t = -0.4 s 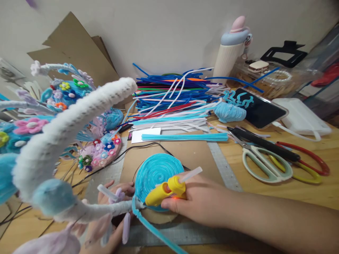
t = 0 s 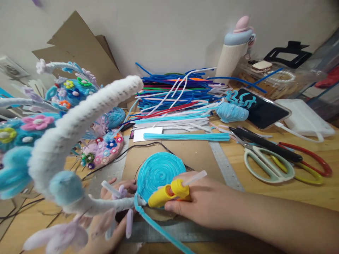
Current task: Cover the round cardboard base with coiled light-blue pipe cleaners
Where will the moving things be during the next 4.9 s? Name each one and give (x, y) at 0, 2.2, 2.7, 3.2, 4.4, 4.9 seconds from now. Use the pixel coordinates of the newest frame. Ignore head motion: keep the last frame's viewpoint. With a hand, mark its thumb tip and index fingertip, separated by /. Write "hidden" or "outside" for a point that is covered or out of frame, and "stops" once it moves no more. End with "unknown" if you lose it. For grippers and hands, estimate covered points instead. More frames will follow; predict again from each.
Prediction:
yellow hot glue gun: (169, 192) hidden hidden (181, 235) (191, 220) (199, 213)
round cardboard base with blue coil and white flowered arch: (162, 180) (154, 200) stops
left hand: (130, 213)/(129, 202) (131, 214)/(137, 205) stops

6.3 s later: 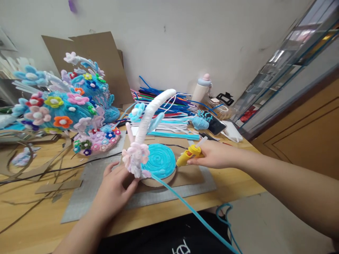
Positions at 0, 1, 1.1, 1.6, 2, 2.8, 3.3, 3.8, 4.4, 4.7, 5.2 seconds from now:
yellow hot glue gun: (190, 154) (184, 132) (179, 132) (186, 135) stops
light-blue pipe cleaner: (195, 212) (195, 212) (195, 212) (168, 178) (154, 180) (144, 177) (143, 178) (142, 178) (145, 180) (149, 181) (183, 206)
right hand: (189, 162)/(190, 162) (181, 133)/(184, 137) (180, 140)/(181, 141) (166, 176)/(155, 172) (162, 184)/(153, 173) (158, 179)/(150, 178) (157, 185)/(155, 186) (157, 186)/(155, 187) (157, 186)/(154, 186) (159, 180)/(159, 185) (157, 168)/(145, 173)

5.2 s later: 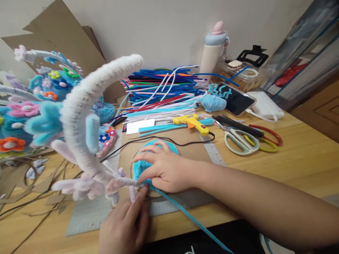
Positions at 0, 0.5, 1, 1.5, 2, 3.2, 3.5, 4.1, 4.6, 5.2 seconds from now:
round cardboard base with blue coil and white flowered arch: (157, 165) (156, 165) (156, 165) (157, 165) (157, 166) (156, 166) (155, 166) (156, 168) (160, 174) (159, 181)
left hand: (143, 207)/(147, 189) (144, 206)/(147, 188) (145, 206)/(147, 187) (145, 205)/(147, 187) (145, 207)/(147, 188) (141, 206)/(139, 189) (141, 207)/(144, 190) (136, 190)/(130, 180) (137, 186)/(141, 178) (127, 173)/(130, 163)
right hand: (152, 176)/(139, 185) (151, 177)/(141, 183) (151, 176)/(138, 181) (150, 177)/(141, 184) (151, 176)/(143, 185) (149, 183)/(143, 188) (150, 189)/(143, 190) (149, 191)/(142, 190) (153, 182)/(141, 188) (152, 175)/(139, 176)

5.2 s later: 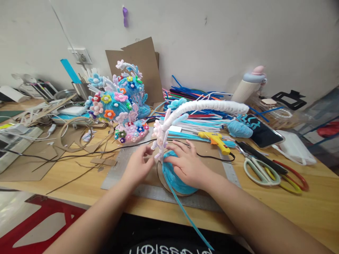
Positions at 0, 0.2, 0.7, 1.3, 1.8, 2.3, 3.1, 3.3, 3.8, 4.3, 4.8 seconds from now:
light-blue pipe cleaner: (186, 214) (186, 214) (164, 191) (160, 182) (156, 179) (156, 178) (171, 198) (172, 198) (176, 193) stops
left hand: (158, 156)/(160, 151) (158, 165)/(163, 165) (159, 165)/(161, 166) (161, 163)/(161, 163) (161, 163)/(160, 164) (161, 163)/(159, 162) (162, 164)/(159, 163) (162, 164)/(159, 164) (162, 164)/(159, 163) (162, 171)/(160, 164) (162, 164)/(159, 163)
right hand: (176, 165)/(165, 163) (175, 165)/(164, 163) (164, 196)/(165, 190) (162, 203)/(151, 194) (156, 198)/(146, 193) (156, 197)/(146, 196) (173, 210)/(164, 187) (176, 209)/(164, 190) (185, 207)/(181, 211) (185, 207)/(181, 210) (183, 207)/(177, 211)

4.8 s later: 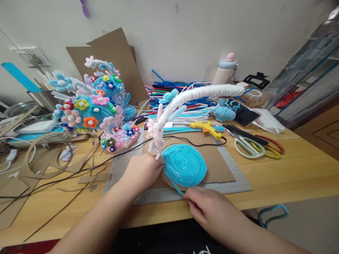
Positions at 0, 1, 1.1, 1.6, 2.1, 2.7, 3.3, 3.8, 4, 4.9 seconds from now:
light-blue pipe cleaner: (180, 191) (178, 191) (178, 191) (179, 192) (179, 191) (179, 192) (180, 194) (178, 195) (179, 194) (186, 194)
left hand: (162, 164)/(159, 165) (161, 165)/(158, 166) (161, 164)/(158, 166) (159, 166)/(161, 167) (144, 174)/(153, 166) (150, 179)/(164, 163) (150, 179)/(165, 163) (151, 175)/(165, 164) (161, 171)/(166, 165) (165, 173)/(165, 165)
right hand: (193, 202)/(189, 208) (191, 202)/(186, 208) (191, 202)/(185, 207) (192, 201)/(186, 206) (192, 201)/(185, 206) (191, 200)/(185, 206) (190, 204)/(180, 199) (191, 207)/(185, 210) (191, 205)/(185, 208) (201, 201)/(188, 201)

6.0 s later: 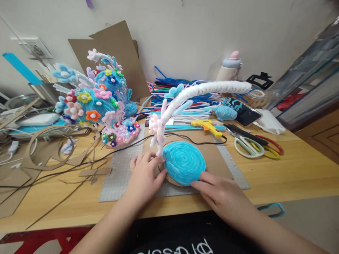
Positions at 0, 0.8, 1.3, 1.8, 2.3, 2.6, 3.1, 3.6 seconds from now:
light-blue pipe cleaner: (188, 185) (190, 185) (200, 189) (206, 177) (206, 171) (209, 189) stops
left hand: (163, 168)/(166, 162) (177, 201)/(181, 183) (180, 205)/(181, 184) (181, 206)/(182, 184) (181, 209)/(184, 186) (181, 207)/(184, 184) (177, 203)/(182, 183) (166, 181)/(173, 175)
right hand: (200, 186)/(192, 189) (200, 189)/(193, 189) (207, 193)/(201, 194) (216, 172)/(214, 176) (214, 168)/(206, 166) (214, 168)/(201, 153) (193, 141)/(185, 140) (210, 160)/(205, 147)

